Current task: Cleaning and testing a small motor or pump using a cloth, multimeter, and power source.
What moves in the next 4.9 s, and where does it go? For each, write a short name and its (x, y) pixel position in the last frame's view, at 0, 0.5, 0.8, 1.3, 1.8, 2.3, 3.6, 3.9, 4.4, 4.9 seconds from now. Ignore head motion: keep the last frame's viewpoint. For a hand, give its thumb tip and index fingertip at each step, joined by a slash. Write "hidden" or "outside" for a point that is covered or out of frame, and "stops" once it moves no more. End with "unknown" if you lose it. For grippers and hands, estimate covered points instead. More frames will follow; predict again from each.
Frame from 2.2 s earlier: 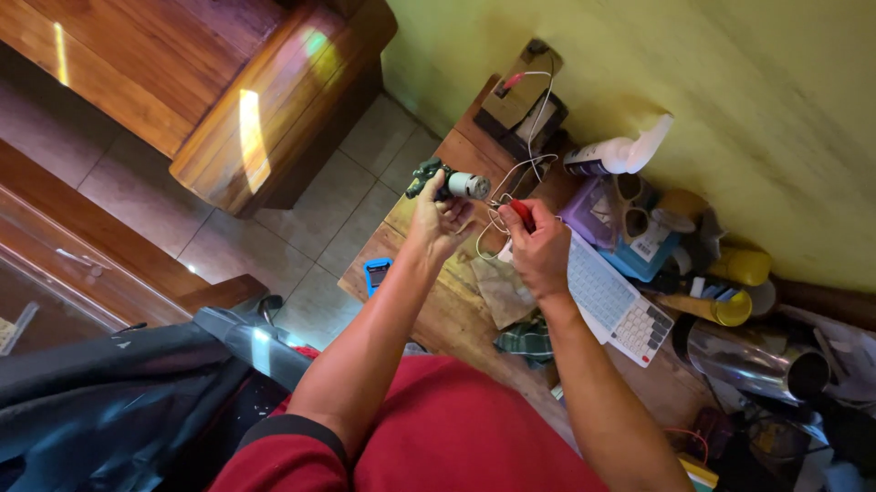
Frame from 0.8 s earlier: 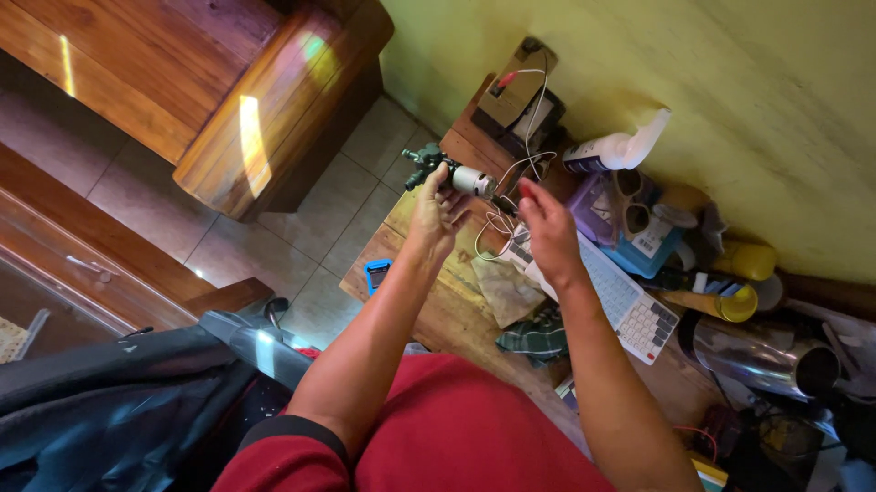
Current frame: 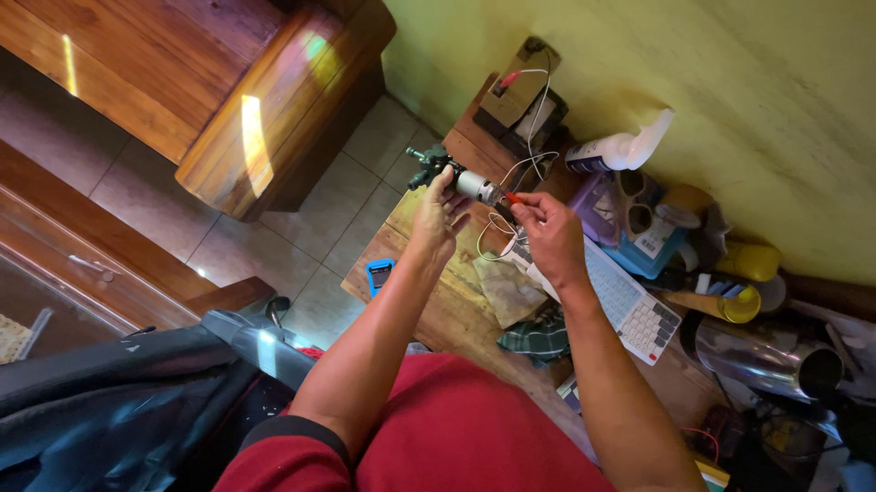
small pump with silver motor and dark head: (454, 176) (455, 178) (454, 176) (455, 173) (454, 176) (441, 179) (433, 186) (430, 191) stops
left hand: (446, 171)/(461, 184) (446, 171)/(462, 183) (446, 172)/(463, 182) (446, 169)/(464, 179) (445, 172)/(462, 183) (432, 173)/(448, 184) (423, 182)/(440, 191) (421, 189)/(435, 198) stops
right hand: (513, 207)/(515, 199) (514, 205)/(515, 198) (514, 207)/(515, 200) (512, 207)/(512, 200) (512, 206)/(513, 197) (535, 147)/(548, 136) (567, 68)/(569, 70) (536, 63)/(544, 56) (531, 60)/(535, 56) (536, 54)/(540, 52)

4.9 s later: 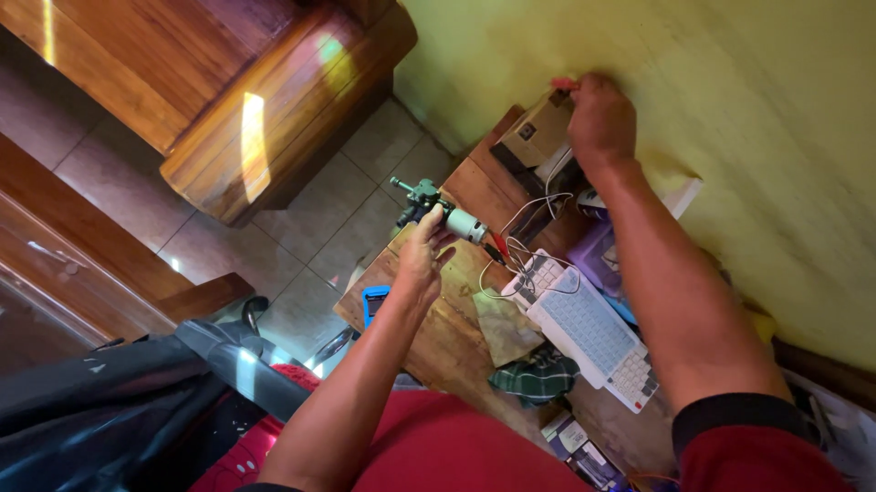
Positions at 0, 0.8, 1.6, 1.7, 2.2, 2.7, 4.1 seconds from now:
white wires with red and black alligator clips: (526, 239) (527, 257) (527, 242) stops
right hand: (576, 93)/(579, 91) (576, 198)/(575, 197) (594, 161)/(592, 160) (593, 161)/(595, 164) (595, 167)/(593, 162) (571, 186)/(573, 184) (569, 185)/(570, 191)

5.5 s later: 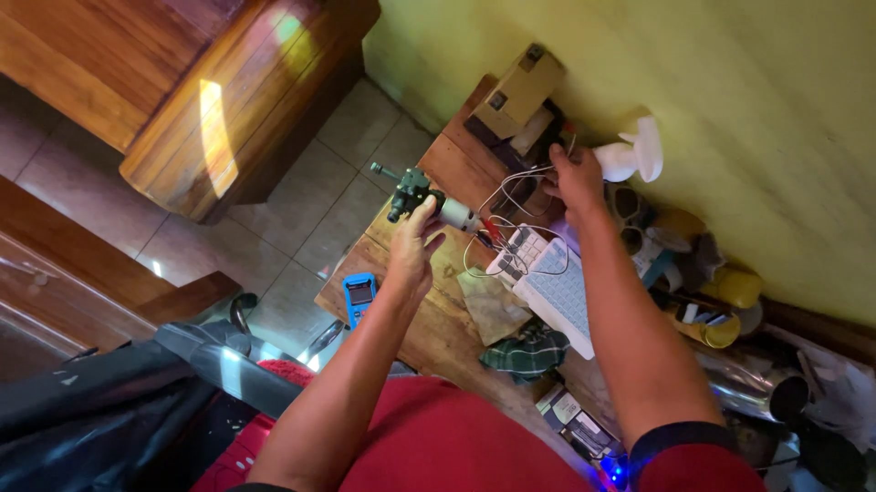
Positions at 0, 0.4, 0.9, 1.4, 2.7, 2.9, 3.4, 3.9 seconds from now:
small pump with silver motor and dark head: (433, 204) (442, 196) (459, 179) (463, 176) (425, 108) (478, 147) (606, 269) (745, 475)
white wires with red and black alligator clips: (508, 217) (507, 210) (510, 205) (517, 208) (491, 210) (487, 207) (522, 208) (522, 208)
left hand: (428, 203)/(436, 203) (440, 196)/(444, 194) (453, 177)/(465, 180) (457, 173)/(467, 178) (431, 107)/(432, 113) (482, 149)/(477, 151) (603, 274)/(605, 264) (733, 480)/(726, 457)
right hand: (554, 148)/(557, 151) (556, 162)/(563, 161) (510, 219)/(498, 222) (512, 228)/(504, 230) (511, 218)/(504, 223) (488, 226)/(491, 223) (630, 313)/(634, 291) (705, 491)/(721, 486)

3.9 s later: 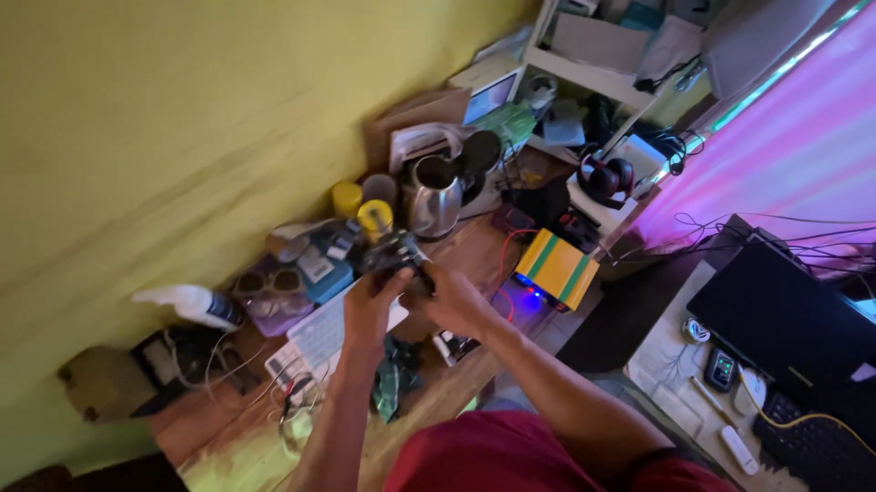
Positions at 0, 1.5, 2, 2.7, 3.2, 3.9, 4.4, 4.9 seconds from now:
small pump with silver motor and dark head: (398, 261) (567, 141) (567, 143) (583, 121) (569, 134) (572, 131) (564, 138) (572, 120)
left hand: (401, 273)/(397, 266) (578, 146)/(571, 148) (580, 146)/(572, 149) (593, 126)/(584, 132) (593, 131)/(584, 138) (587, 137)/(569, 151) (581, 145)/(563, 158) (564, 156)/(547, 162)
right hand: (405, 299)/(413, 277) (565, 133)/(575, 127) (560, 137)/(563, 130) (606, 130)/(595, 122) (584, 152)/(586, 146) (580, 136)/(580, 126) (577, 142)/(574, 134) (571, 124)/(580, 111)

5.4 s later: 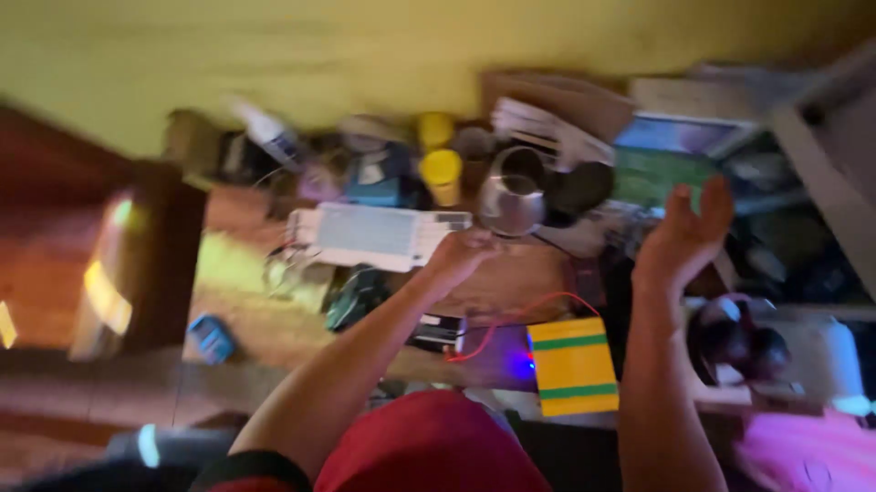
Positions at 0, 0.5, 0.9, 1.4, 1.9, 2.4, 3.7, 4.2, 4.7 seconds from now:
blue multimeter with probe leads: (211, 339) (211, 339) (211, 339) (211, 339) (211, 339) (199, 386) outside (88, 296) (64, 237)
left hand: (498, 249)/(489, 237) (306, 275)/(307, 273) (219, 353)/(228, 353) (125, 428)/(148, 429) (156, 395)/(162, 404) (209, 382)/(177, 401) outside (21, 387)/(21, 307) (42, 303)/outside
right hand: (681, 192)/(706, 185) (425, 200)/(431, 184) (284, 271)/(286, 256) (170, 340)/(176, 321) (168, 323)/(174, 309) (186, 315)/(195, 300) (0, 366)/(28, 380) outside (103, 269)/(103, 283)

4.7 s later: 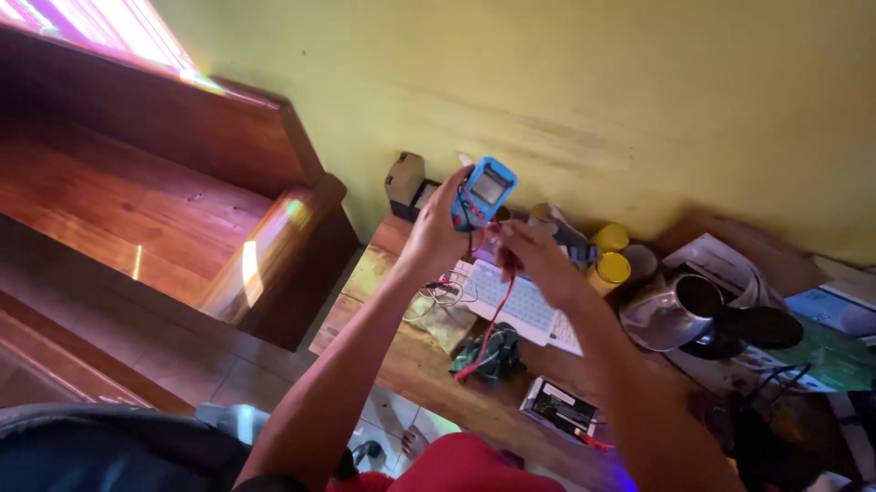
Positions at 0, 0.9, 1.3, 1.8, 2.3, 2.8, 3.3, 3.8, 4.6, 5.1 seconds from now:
blue multimeter with probe leads: (482, 194) (531, 236) (503, 267) (564, 286) (599, 338) (638, 381) (683, 413) (658, 406) stops
left hand: (488, 234)/(466, 164) (533, 279)/(525, 212) (494, 280)/(510, 245) (544, 324)/(562, 262) (585, 350)/(601, 315) (624, 369)/(625, 357) (619, 384)/(605, 368) (581, 365)/(567, 354) (545, 362)/(537, 359) (544, 346)/(535, 353)
right hand: (506, 229)/(491, 238) (537, 249)/(536, 262) (520, 295)/(528, 298) (560, 298)/(561, 282) (594, 342)/(590, 336) (645, 388)/(637, 374) (686, 411)/(682, 407) (659, 403)/(661, 406) (628, 395)/(639, 399) (566, 437)/(569, 408)

